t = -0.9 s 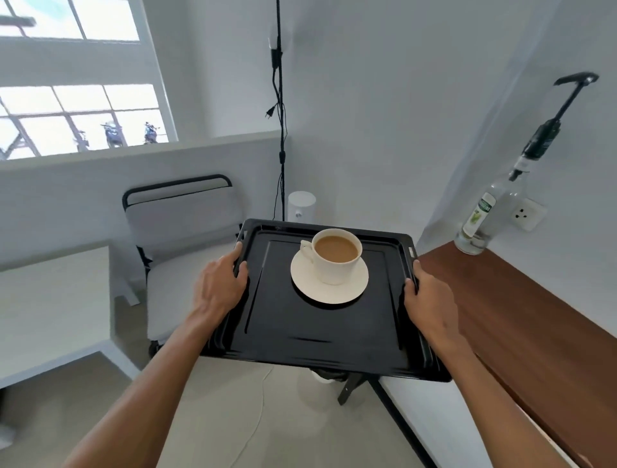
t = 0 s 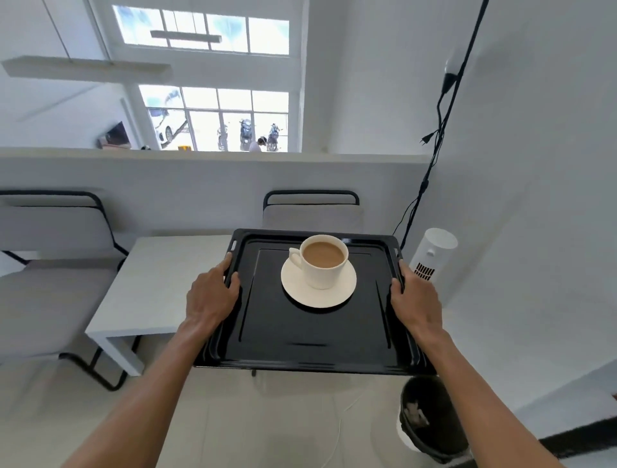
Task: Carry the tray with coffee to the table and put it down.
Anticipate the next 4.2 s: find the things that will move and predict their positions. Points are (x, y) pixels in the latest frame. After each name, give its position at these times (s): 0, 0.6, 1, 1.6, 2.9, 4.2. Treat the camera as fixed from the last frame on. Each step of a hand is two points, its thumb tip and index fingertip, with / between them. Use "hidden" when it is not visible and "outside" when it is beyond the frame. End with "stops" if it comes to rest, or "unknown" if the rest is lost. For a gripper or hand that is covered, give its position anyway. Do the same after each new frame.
black rectangular tray: (315, 301) (229, 262) (195, 239) (163, 227) (169, 263) (176, 265)
white coffee cup with saucer: (320, 268) (230, 236) (196, 218) (166, 212) (173, 254) (181, 255)
left hand: (233, 270)/(226, 249) (152, 250)/(144, 235) (126, 230)/(117, 216) (106, 221)/(100, 213) (135, 256)/(134, 248) (144, 258)/(141, 251)
right hand: (398, 277)/(401, 261) (293, 231)/(298, 216) (252, 215)/(257, 203) (213, 206)/(220, 196) (206, 251)/(212, 244) (212, 255)/(219, 249)

